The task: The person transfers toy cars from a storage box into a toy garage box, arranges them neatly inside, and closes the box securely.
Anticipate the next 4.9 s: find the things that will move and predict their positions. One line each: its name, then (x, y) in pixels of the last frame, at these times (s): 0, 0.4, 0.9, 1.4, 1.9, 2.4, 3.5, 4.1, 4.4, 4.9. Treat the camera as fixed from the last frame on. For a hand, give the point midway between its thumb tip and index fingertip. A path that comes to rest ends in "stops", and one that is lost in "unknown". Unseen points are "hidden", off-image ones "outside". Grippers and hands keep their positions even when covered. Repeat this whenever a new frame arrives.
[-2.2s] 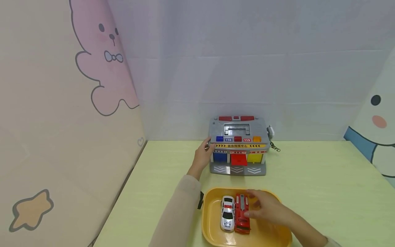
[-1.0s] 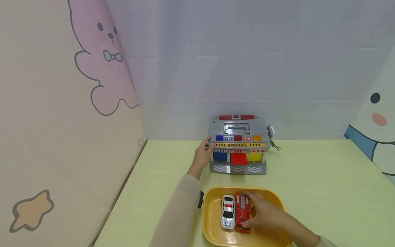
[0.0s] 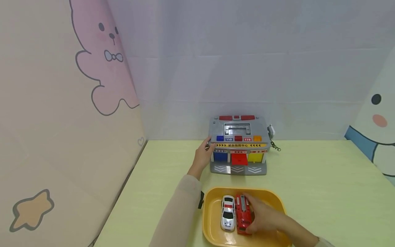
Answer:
red toy fire truck: (244, 213) (245, 212) (246, 211) (246, 211) (247, 211) (246, 211) (251, 198) (254, 190) (255, 187) (257, 181)
right hand: (241, 212) (242, 211) (244, 210) (245, 209) (244, 209) (245, 208) (249, 194) (254, 186) (255, 183) (256, 177)

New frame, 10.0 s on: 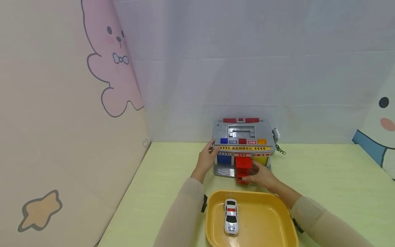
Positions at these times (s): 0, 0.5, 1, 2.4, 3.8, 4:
right hand: (244, 168) (244, 171) (245, 173) (245, 171) (250, 160) (250, 160)

